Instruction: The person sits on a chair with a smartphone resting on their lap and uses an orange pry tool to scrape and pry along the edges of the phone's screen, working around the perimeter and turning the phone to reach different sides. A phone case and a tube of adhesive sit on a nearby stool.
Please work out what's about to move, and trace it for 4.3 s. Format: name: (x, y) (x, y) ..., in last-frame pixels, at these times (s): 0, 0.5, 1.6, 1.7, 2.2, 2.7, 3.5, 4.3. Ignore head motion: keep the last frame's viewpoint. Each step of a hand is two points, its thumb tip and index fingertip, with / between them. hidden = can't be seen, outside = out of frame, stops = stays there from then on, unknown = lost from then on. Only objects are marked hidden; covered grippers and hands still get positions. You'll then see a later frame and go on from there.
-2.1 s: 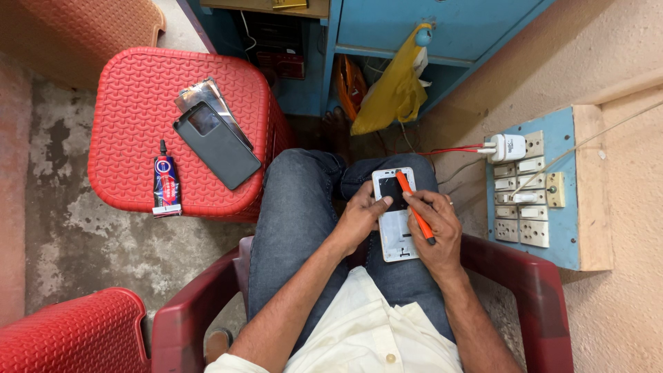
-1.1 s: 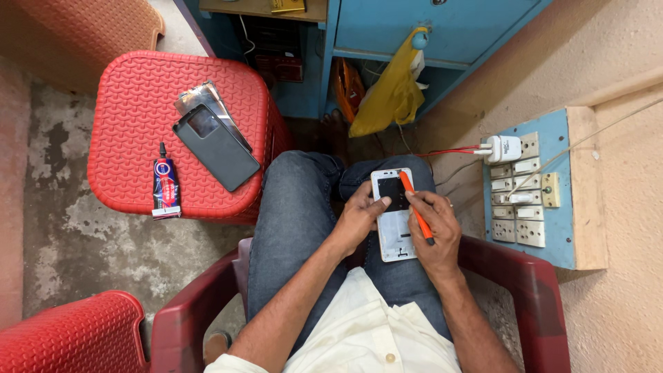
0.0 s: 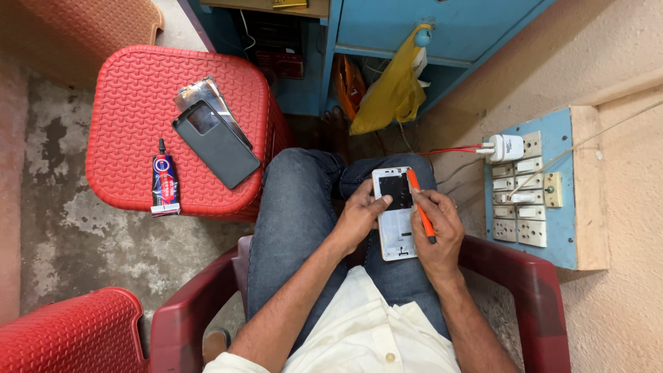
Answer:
orange pry tool: (422, 205) (421, 206) (434, 204) (435, 206) (415, 201) (411, 209) stops
right hand: (415, 211)/(416, 190) (414, 210)/(417, 190) (428, 202)/(431, 187) (430, 202)/(431, 185) (411, 200)/(409, 181) (405, 205)/(405, 187) (400, 208)/(399, 190) (405, 207)/(404, 189)

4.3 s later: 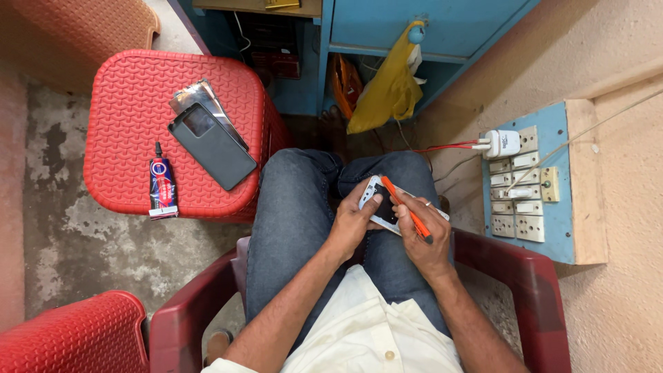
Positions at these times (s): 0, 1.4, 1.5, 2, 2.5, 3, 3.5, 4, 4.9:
white smartphone frame: (401, 208) (400, 208) (400, 208) (400, 208) (401, 208) (400, 208) (404, 194) stops
orange pry tool: (407, 209) (399, 211) (400, 211) (402, 211) (402, 212) (404, 210) (395, 207) stops
right hand: (400, 206)/(399, 188) (395, 209)/(393, 192) (395, 208)/(393, 192) (397, 209)/(396, 193) (396, 208)/(395, 191) (399, 205)/(398, 189) (390, 202)/(388, 187) stops

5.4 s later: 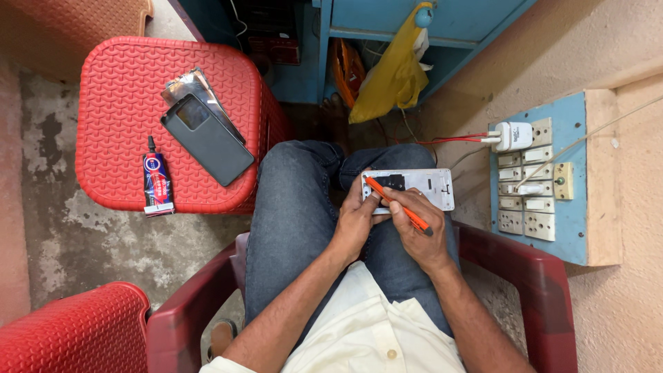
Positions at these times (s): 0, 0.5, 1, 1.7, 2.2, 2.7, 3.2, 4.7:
white smartphone frame: (408, 191) (408, 191) (408, 191) (408, 191) (409, 191) (407, 192) (408, 198) (424, 250)
orange pry tool: (399, 205) (403, 200) (406, 201) (406, 199) (406, 202) (423, 202) (431, 199) (464, 243)
left hand: (375, 191)/(373, 170) (376, 192)/(372, 170) (376, 191)/(372, 169) (377, 192)/(372, 167) (379, 189)/(375, 167) (376, 191)/(373, 168) (381, 187)/(385, 175) (407, 250)/(407, 228)
right hand: (391, 202)/(387, 188) (399, 196)/(392, 183) (403, 196)/(394, 185) (401, 195)/(394, 183) (401, 197)/(398, 182) (420, 196)/(416, 183) (431, 190)/(420, 175) (469, 235)/(452, 212)

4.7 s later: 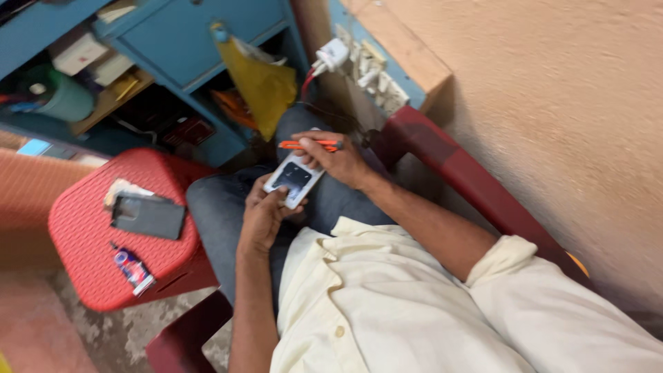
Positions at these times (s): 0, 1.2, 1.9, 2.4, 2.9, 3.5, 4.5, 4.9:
white smartphone frame: (297, 172) (281, 155) stops
orange pry tool: (311, 145) (318, 123) (289, 152) (273, 165) (300, 140) (312, 131) (312, 132) (294, 141)
left hand: (287, 181)/(286, 168) (258, 166)/(266, 160) (270, 175)/(275, 164) (270, 174)/(273, 162) (268, 172)/(274, 163) (261, 170)/(277, 167) stops
right hand: (299, 136)/(288, 131) (311, 121)/(307, 113) (280, 153)/(276, 141) (267, 168)/(257, 155) (295, 136)/(288, 126) (306, 128)/(301, 117) (306, 129)/(300, 119) (290, 140)/(279, 128)

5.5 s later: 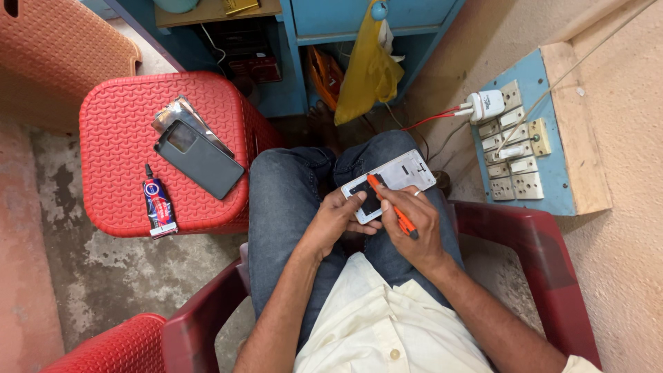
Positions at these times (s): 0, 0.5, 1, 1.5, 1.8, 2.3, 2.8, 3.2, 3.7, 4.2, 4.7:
orange pry tool: (393, 206) (382, 215) (384, 211) (389, 205) (388, 205) (386, 209) stops
right hand: (384, 203)/(379, 189) (374, 211)/(366, 196) (376, 209)/(367, 196) (387, 202)/(378, 187) (382, 204)/(376, 188) (377, 207)/(372, 192) (376, 208)/(372, 193) (376, 208)/(371, 193) (376, 209)/(371, 193) stops

